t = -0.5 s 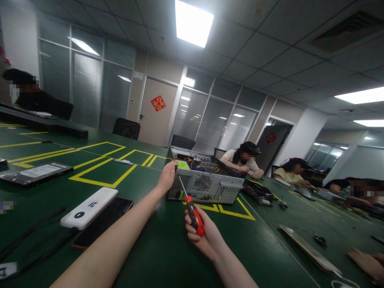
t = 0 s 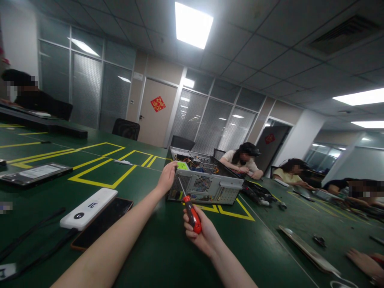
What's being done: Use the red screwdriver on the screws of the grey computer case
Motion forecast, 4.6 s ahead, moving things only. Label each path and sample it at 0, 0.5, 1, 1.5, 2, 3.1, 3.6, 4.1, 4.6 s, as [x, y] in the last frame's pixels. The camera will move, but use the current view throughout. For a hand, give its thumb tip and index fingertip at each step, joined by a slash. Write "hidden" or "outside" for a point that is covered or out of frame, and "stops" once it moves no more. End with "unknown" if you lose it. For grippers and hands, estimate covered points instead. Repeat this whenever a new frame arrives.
right hand: [193, 204]/[186, 210] [193, 205]/[186, 211] [193, 205]/[187, 210] [193, 197]/[187, 203] [187, 196]/[179, 198] [187, 197]/[179, 200] [185, 199]/[180, 202] [185, 200]/[183, 202] [190, 194]/[186, 199]

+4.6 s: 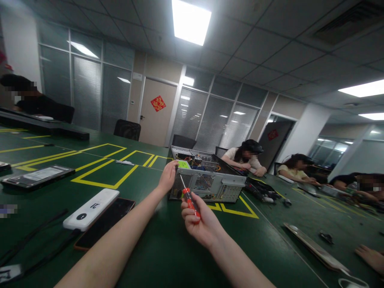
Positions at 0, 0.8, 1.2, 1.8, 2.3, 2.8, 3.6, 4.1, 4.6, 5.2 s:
red and black screwdriver: [188, 197] [187, 198] [187, 197] [188, 196] [189, 195] [197, 197] [197, 196] [194, 196] [188, 193] [195, 193]
right hand: [191, 193]/[187, 198] [188, 197]/[186, 199] [189, 196]/[183, 196] [190, 195]/[187, 199] [192, 193]/[187, 195] [198, 196]/[193, 196] [198, 195]/[194, 195] [195, 195]/[190, 197] [187, 202]/[184, 196] [194, 192]/[191, 195]

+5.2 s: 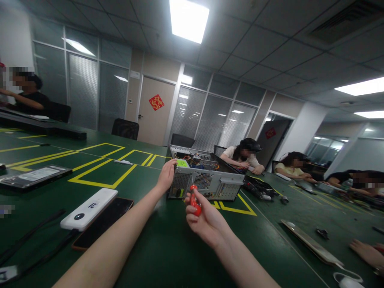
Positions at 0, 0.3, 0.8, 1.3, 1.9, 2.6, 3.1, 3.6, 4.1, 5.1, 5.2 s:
red and black screwdriver: [194, 191] [191, 188] [209, 190] [204, 193] [208, 191] [209, 192] [209, 192] [209, 192] [209, 191] [207, 196] [210, 192]
right hand: [193, 190]/[190, 194] [194, 193]/[191, 189] [213, 194]/[214, 187] [206, 206]/[203, 203] [212, 202]/[213, 191] [214, 201]/[215, 186] [213, 200]/[213, 188] [213, 198]/[214, 196] [213, 200]/[213, 193] [212, 207]/[210, 198] [214, 202]/[212, 195]

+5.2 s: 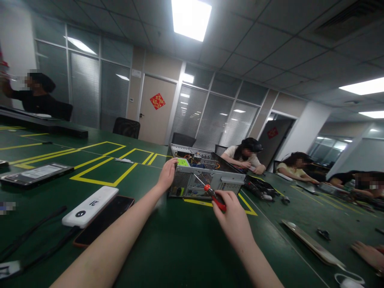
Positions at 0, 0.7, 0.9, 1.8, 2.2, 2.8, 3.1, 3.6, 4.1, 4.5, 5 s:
red and black screwdriver: [210, 191] [211, 190] [211, 191] [210, 189] [209, 191] [208, 192] [195, 209] [198, 207] [196, 211] [211, 191] [212, 192]
right hand: [215, 201]/[213, 194] [216, 196]/[217, 199] [217, 196]/[216, 191] [217, 200]/[218, 196] [213, 197]/[219, 191] [213, 205]/[210, 195] [209, 199]/[208, 202] [209, 208]/[208, 205] [203, 214]/[203, 214] [216, 199]/[213, 192] [217, 198]/[215, 192]

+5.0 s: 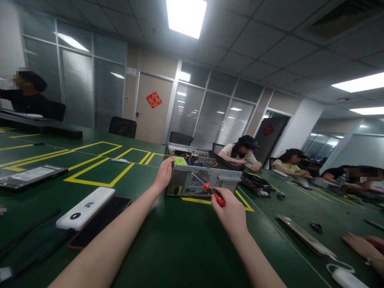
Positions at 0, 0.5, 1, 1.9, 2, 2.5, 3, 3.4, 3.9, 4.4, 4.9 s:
red and black screwdriver: [210, 190] [206, 187] [203, 191] [207, 188] [207, 189] [204, 191] [207, 189] [205, 190] [205, 191] [193, 191] [192, 195]
right hand: [215, 196]/[212, 189] [211, 198]/[209, 188] [208, 206]/[209, 196] [213, 193]/[215, 187] [211, 195]/[213, 188] [208, 200]/[206, 192] [211, 195]/[212, 193] [207, 200]/[209, 193] [208, 196]/[207, 199] [196, 208]/[196, 190] [195, 208]/[194, 192]

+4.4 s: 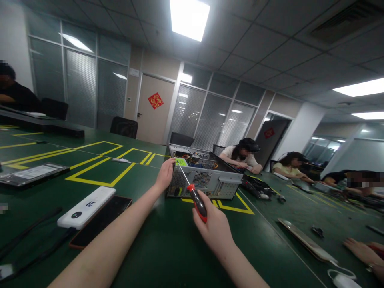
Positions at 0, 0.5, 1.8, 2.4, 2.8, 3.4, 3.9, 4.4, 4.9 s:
right hand: [196, 210]/[197, 192] [195, 210]/[195, 194] [198, 206]/[196, 190] [193, 205]/[193, 188] [192, 205]/[191, 190] [195, 205]/[192, 187] [197, 207]/[192, 195] [193, 213]/[193, 202] [194, 201]/[189, 207]

